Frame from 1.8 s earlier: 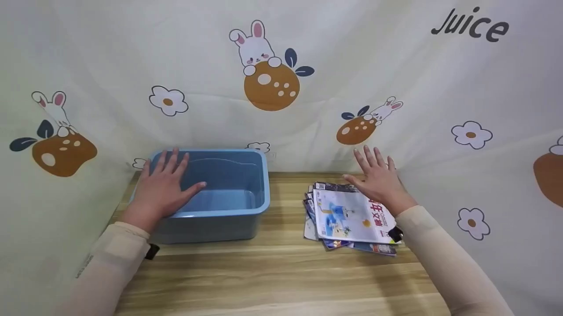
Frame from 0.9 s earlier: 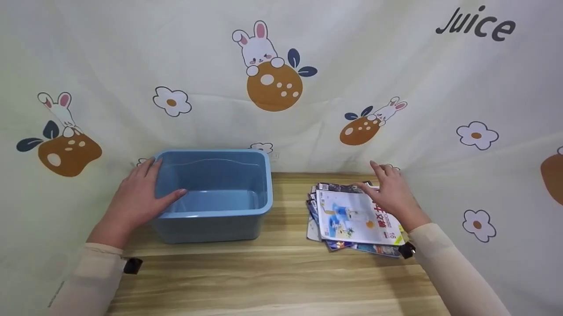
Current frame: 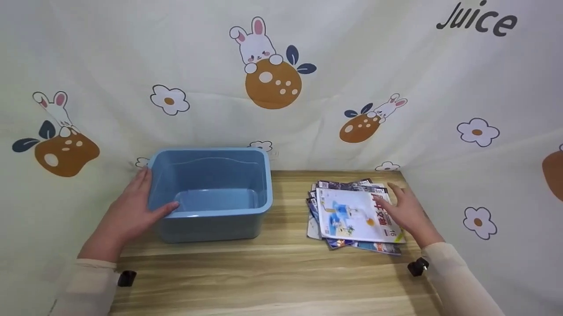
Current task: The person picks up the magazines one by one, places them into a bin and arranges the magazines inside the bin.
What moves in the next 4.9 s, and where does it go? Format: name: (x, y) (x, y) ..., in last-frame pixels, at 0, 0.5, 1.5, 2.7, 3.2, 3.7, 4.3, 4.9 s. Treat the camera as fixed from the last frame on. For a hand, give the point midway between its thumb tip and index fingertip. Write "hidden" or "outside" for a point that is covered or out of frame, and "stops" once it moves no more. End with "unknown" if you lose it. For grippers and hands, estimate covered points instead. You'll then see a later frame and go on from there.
white magazine with red title: (357, 215) (357, 215) (363, 213) (341, 178) (307, 166) (261, 170) (225, 178) (210, 181)
right hand: (379, 192) (377, 208) (381, 204) (369, 172) (336, 158) (288, 156) (247, 161) (227, 167)

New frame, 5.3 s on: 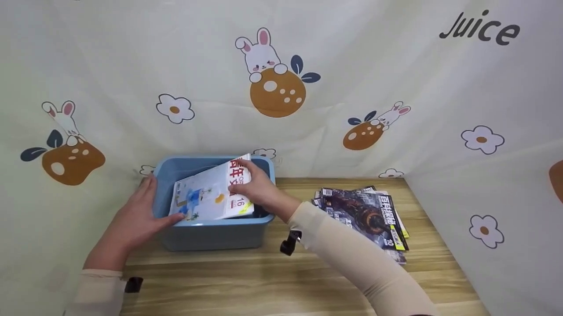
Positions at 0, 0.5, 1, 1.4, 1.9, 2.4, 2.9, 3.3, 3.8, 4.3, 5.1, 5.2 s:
white magazine with red title: (214, 191) (217, 200) (224, 206) stops
dark sci-fi cover magazine: (363, 217) (363, 217) (363, 217) (363, 217) (363, 217) (363, 217) (362, 206) (361, 207) (360, 207) (360, 204) (361, 199) (361, 198)
right hand: (229, 176) (228, 171) (265, 170) (327, 188) (369, 198) (382, 204) (379, 211) (376, 215) (376, 215) (380, 209) (386, 201) (386, 200)

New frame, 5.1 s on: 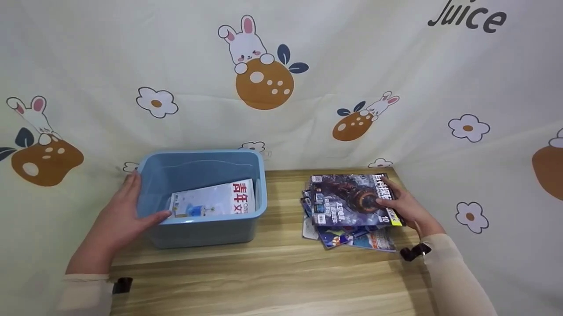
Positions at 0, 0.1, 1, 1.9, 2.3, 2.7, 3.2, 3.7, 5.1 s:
dark sci-fi cover magazine: (354, 200) (353, 198) (335, 178) (291, 171) (269, 172) (251, 174) (235, 177) (212, 178) (204, 185)
right hand: (376, 191) (375, 190) (361, 172) (319, 159) (300, 158) (280, 158) (262, 160) (239, 161) (227, 166)

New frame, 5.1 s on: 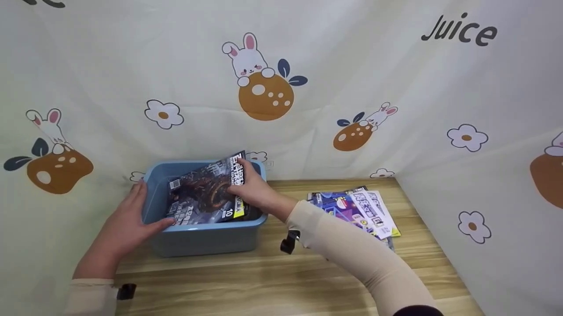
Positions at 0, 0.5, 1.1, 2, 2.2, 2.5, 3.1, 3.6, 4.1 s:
dark sci-fi cover magazine: (208, 193) (204, 205) stops
colorful purple cartoon magazine: (351, 214) (351, 214) (351, 214) (351, 214) (347, 222) (347, 221) (347, 220) (342, 222) (333, 197)
right hand: (230, 175) (245, 161) (318, 191) (363, 210) (363, 211) (363, 213) (361, 205) (359, 208) (360, 191)

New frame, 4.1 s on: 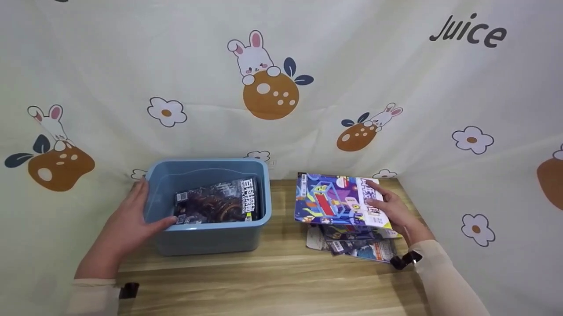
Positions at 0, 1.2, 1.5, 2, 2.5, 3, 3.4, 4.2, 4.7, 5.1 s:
colorful purple cartoon magazine: (340, 200) (278, 185) (259, 188) (239, 191) (220, 192) (213, 193) (211, 194) (217, 207) stops
colorful purple cartoon magazine: (350, 231) (350, 231) (350, 231) (350, 231) (350, 231) (350, 231) (350, 231) (350, 231) (350, 231) (357, 210)
right hand: (363, 192) (307, 172) (288, 171) (265, 171) (243, 173) (228, 173) (223, 175) (297, 177) (367, 196) (376, 204)

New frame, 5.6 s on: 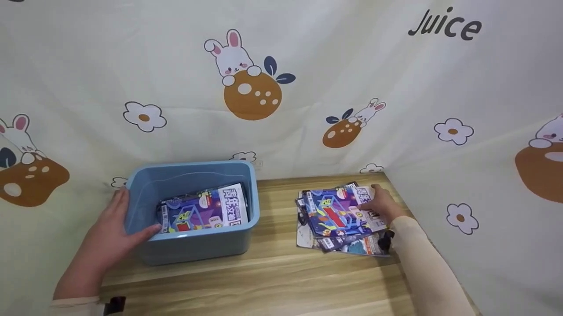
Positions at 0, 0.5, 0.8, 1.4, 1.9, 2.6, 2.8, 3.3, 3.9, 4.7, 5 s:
colorful purple cartoon magazine: (344, 211) (343, 208) (345, 211) (335, 208) (319, 185) (276, 178) (264, 177) (252, 179) (237, 181) (211, 195) (203, 197)
right hand: (361, 198) (360, 187) (358, 191) (355, 193) (344, 173) (305, 165) (295, 164) (282, 164) (265, 164) (234, 172) (222, 176)

